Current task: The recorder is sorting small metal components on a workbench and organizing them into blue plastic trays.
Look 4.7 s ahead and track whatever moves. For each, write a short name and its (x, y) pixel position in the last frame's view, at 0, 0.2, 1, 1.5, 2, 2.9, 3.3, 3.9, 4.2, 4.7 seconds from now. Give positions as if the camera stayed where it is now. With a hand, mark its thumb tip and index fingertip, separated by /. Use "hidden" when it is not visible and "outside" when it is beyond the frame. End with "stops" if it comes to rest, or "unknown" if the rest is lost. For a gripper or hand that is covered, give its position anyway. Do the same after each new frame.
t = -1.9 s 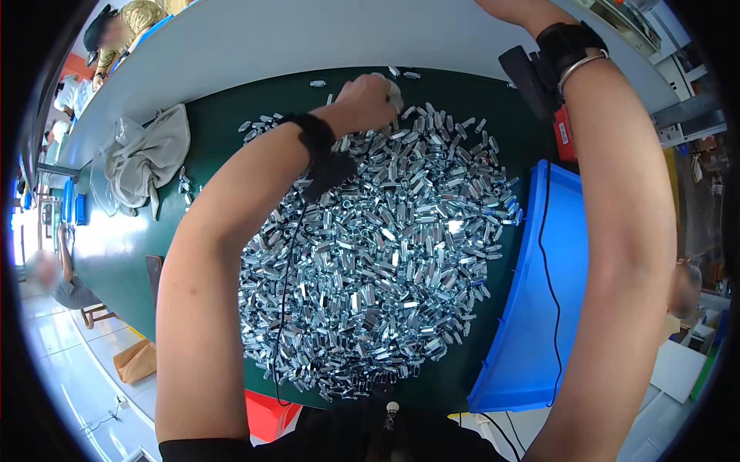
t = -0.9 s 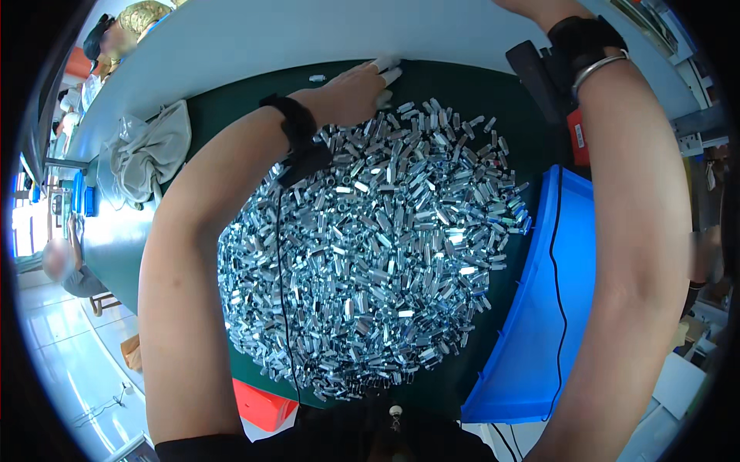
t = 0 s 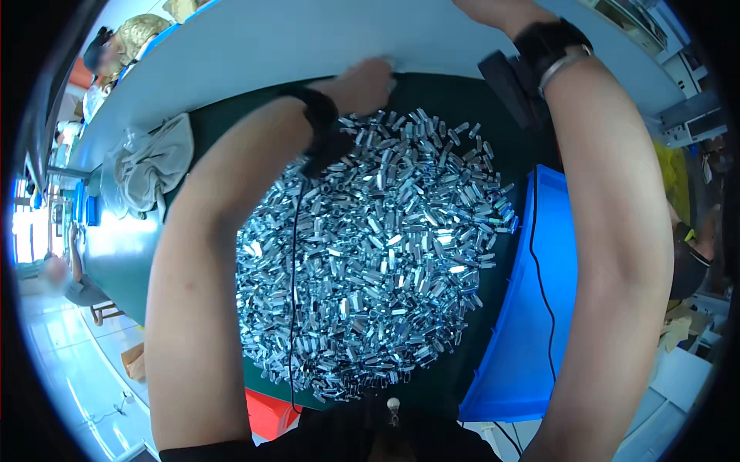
left hand: (376, 84)/(388, 65) (370, 88)/(386, 65) (416, 113)/(412, 86) (474, 136)/(472, 116) (501, 118)/(502, 114) (216, 236)/(217, 205) (236, 279)/(208, 247) (205, 303)/(180, 270) (174, 333)/(166, 315) (253, 418)/(243, 401)
right hand: outside outside outside outside outside (470, 115)/(484, 70) (423, 192)/(460, 155) (451, 265)/(466, 214) (479, 359)/(490, 310) (431, 461)/(424, 437)

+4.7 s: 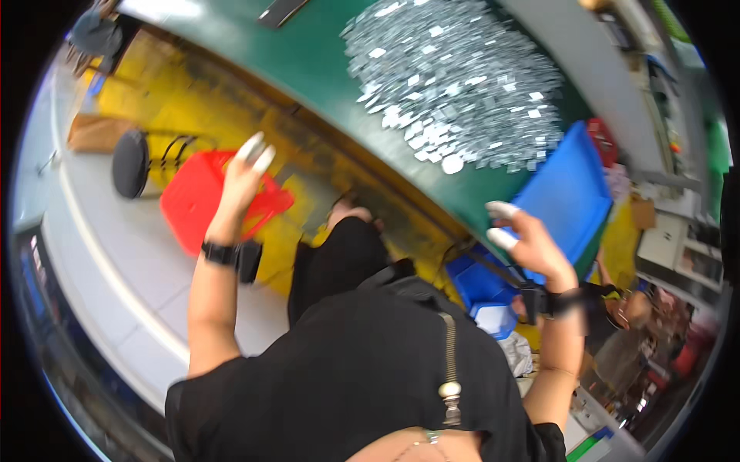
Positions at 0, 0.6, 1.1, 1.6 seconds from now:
left hand: (270, 153)/(263, 137) (230, 197)/(228, 182) (264, 228)/(261, 216) (299, 275)/(294, 264)
right hand: (494, 235)/(494, 207) (485, 134)/(480, 129) (487, 138)/(480, 136) (441, 173)/(439, 178)

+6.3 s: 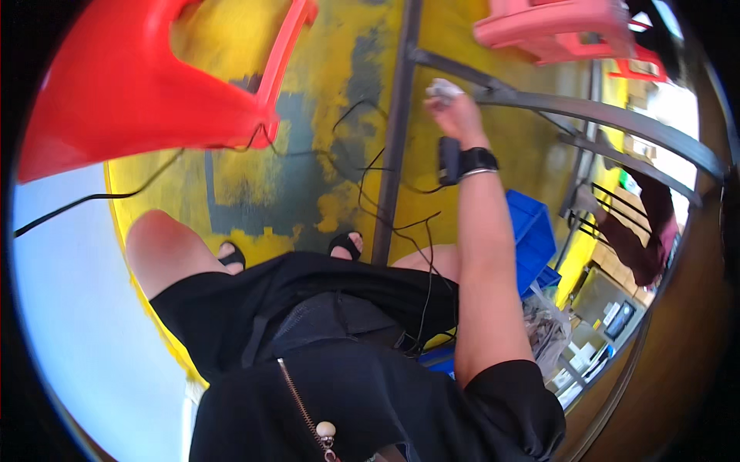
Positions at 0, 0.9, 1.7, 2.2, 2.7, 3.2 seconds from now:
red plastic stool: (133, 92) (133, 92) (127, 115) (329, 378) outside outside
handful of small metal parts: (441, 96) hidden outside outside outside outside

